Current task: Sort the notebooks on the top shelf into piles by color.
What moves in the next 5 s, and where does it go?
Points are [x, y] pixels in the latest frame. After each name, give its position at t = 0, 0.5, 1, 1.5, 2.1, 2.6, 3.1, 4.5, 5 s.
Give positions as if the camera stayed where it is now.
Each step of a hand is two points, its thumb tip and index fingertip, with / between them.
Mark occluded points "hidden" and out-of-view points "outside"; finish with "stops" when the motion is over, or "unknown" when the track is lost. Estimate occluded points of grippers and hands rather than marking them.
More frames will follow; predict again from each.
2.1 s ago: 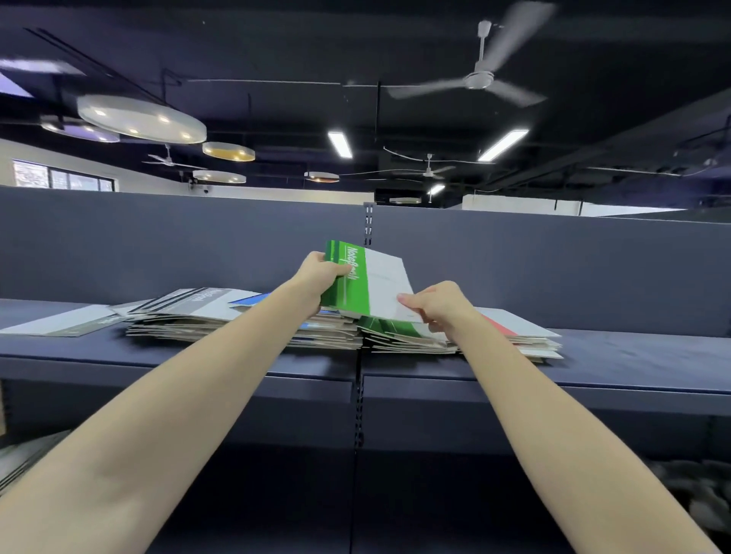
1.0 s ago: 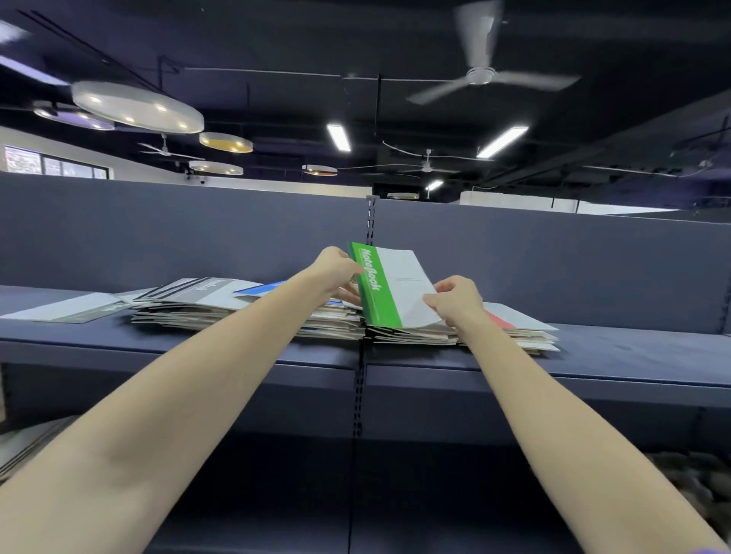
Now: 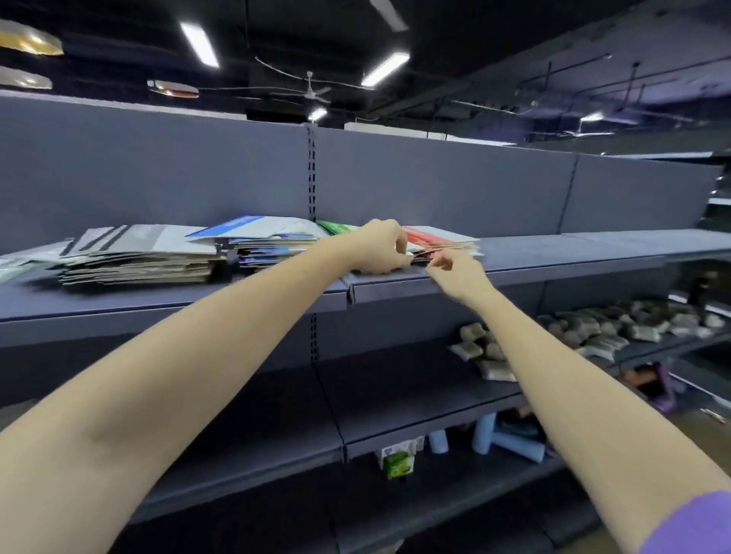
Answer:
bunch of green and white notebooks: outside outside outside outside outside outside outside [288, 509] [402, 341]
green and white notebook: hidden hidden hidden hidden hidden hidden hidden [317, 497] [411, 340]
left hand: [404, 261]/[395, 265] [349, 426]/[347, 431] [116, 528]/[126, 524] outside outside outside outside [269, 470]/[280, 466] [359, 327]/[355, 326]
right hand: [433, 270]/[430, 274] [398, 439]/[393, 445] [171, 531]/[168, 524] [59, 514]/[56, 507] outside outside outside [337, 531]/[327, 503] [424, 365]/[434, 359]

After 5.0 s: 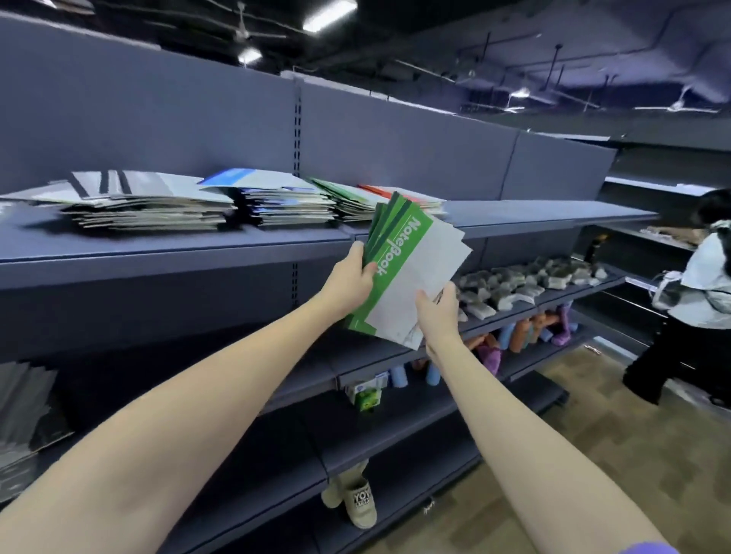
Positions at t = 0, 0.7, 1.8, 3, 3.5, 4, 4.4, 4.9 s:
bunch of green and white notebooks: [405, 272] [301, 142] [303, 160] [304, 160] [281, 144] [289, 140] [294, 144] [279, 144]
green and white notebook: [411, 272] [351, 164] [324, 153] [324, 151] [346, 171] [347, 185] hidden hidden
green and white notebook: hidden hidden hidden hidden [300, 150] [309, 146] [324, 152] [352, 181]
left hand: [373, 261]/[367, 261] [287, 121]/[285, 118] [293, 131]/[267, 121] [295, 128]/[281, 127] [270, 123]/[259, 117] [275, 117]/[262, 115] [290, 128]/[276, 127] [270, 130]/[257, 126]
right hand: [419, 292]/[425, 287] [377, 168]/[375, 167] [355, 172]/[361, 171] [350, 173]/[354, 173] [377, 174]/[378, 177] [366, 169]/[366, 170] [338, 161]/[344, 167] [375, 184]/[377, 180]

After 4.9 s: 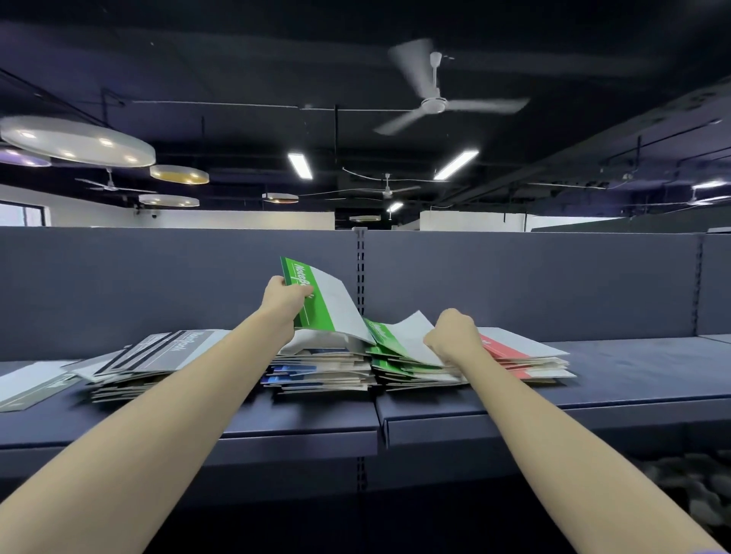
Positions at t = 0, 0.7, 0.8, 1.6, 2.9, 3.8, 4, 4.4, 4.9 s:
bunch of green and white notebooks: [326, 300] [341, 294] [338, 298] [349, 303] [406, 341] stops
green and white notebook: [327, 300] [348, 294] [355, 298] [408, 343] hidden hidden hidden hidden hidden
left hand: [308, 290]/[298, 286] [326, 287]/[317, 282] [325, 287]/[315, 283] [327, 289]/[321, 283] [364, 352]/[368, 356] outside outside outside outside
right hand: [445, 339]/[444, 336] [374, 309]/[387, 322] [381, 313]/[395, 316] [413, 309]/[419, 325] [436, 356]/[431, 364] outside outside outside outside

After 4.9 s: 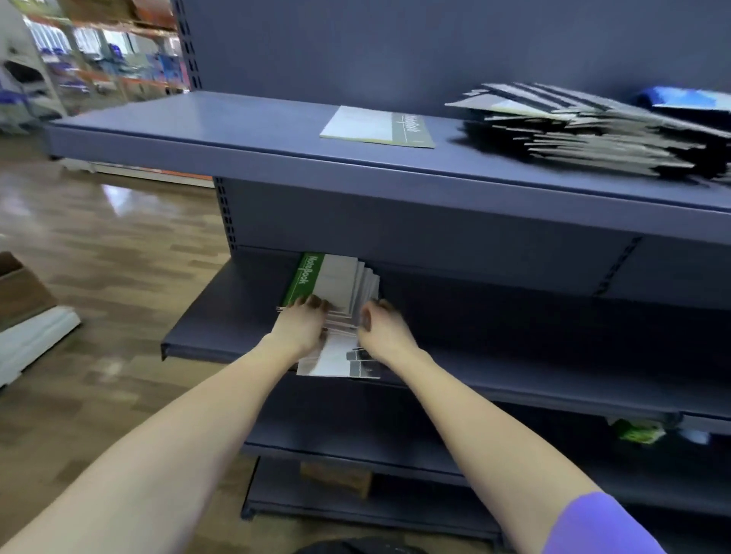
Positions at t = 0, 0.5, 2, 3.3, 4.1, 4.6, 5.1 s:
bunch of green and white notebooks: [324, 283] [328, 282] [421, 337] outside outside outside outside
green and white notebook: hidden hidden [422, 335] outside outside outside outside
left hand: [321, 332]/[327, 303] [329, 322]/[329, 305] [402, 395]/[408, 348] outside outside outside outside
right hand: [363, 326]/[365, 319] [361, 329]/[366, 321] [440, 351]/[455, 344] outside outside outside outside

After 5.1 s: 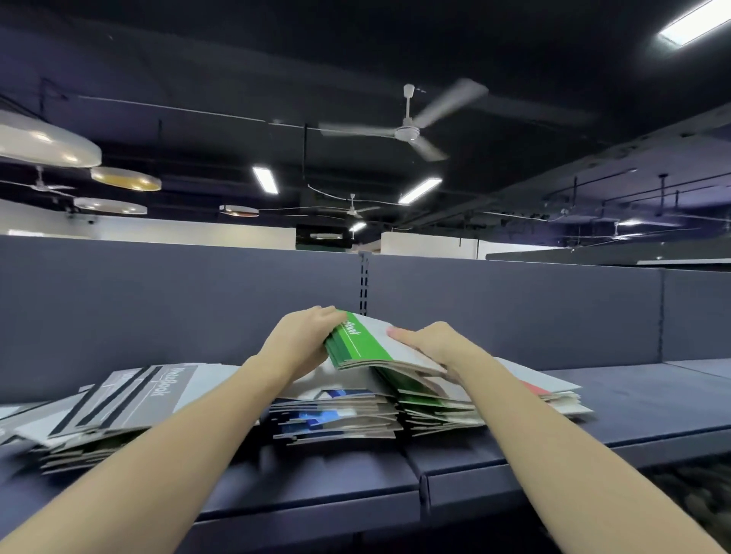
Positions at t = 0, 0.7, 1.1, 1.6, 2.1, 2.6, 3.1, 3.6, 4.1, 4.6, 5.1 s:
bunch of green and white notebooks: [375, 347] [355, 353] [357, 345] [378, 365] [345, 362] [343, 350] [368, 348] [353, 334] [395, 356] [360, 345] [346, 330]
green and white notebook: [383, 343] [436, 372] [440, 384] hidden hidden hidden hidden hidden hidden hidden hidden
green and white notebook: hidden [359, 350] [361, 343] [406, 357] [419, 369] [429, 383] hidden hidden hidden hidden hidden
green and white notebook: hidden hidden hidden hidden [350, 358] [349, 346] [397, 341] [424, 373] hidden hidden hidden
green and white notebook: hidden hidden hidden hidden hidden hidden hidden [356, 331] [407, 352] [431, 357] [424, 372]
left hand: [324, 336]/[341, 322] [306, 348]/[320, 331] [303, 348]/[316, 328] [321, 365]/[345, 327] [287, 355]/[308, 324] [301, 342]/[314, 311] [317, 341]/[339, 311] [295, 345]/[316, 326] [350, 354]/[365, 335] [326, 340]/[351, 306] [300, 337]/[311, 313]
right hand: [393, 322]/[408, 349] [443, 369]/[467, 368] [411, 324]/[411, 352] [424, 358]/[425, 357] [462, 366]/[457, 365] [369, 347]/[385, 357] [420, 344]/[431, 345] [474, 375]/[477, 373] [415, 349]/[436, 354] [459, 356]/[475, 360] [461, 375]/[460, 373]

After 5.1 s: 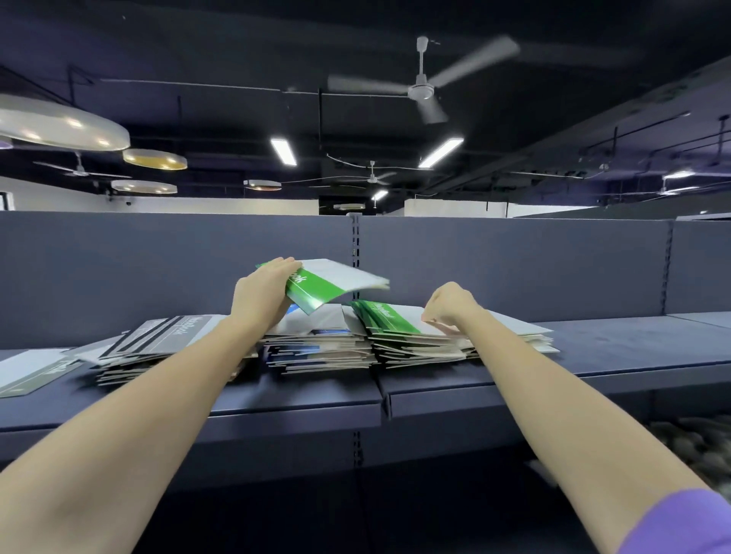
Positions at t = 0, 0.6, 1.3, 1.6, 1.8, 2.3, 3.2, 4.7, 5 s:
bunch of green and white notebooks: [331, 282] [385, 302] [399, 321] [399, 321] [399, 321] [399, 321] hidden hidden hidden
left hand: [289, 288]/[299, 268] [328, 288]/[341, 290] [399, 305]/[406, 312] [473, 396]/[484, 408] [461, 529]/[471, 535] outside outside outside outside
right hand: [435, 321]/[434, 318] [428, 303]/[429, 300] [479, 321]/[477, 333] [545, 447]/[539, 452] outside outside outside outside outside

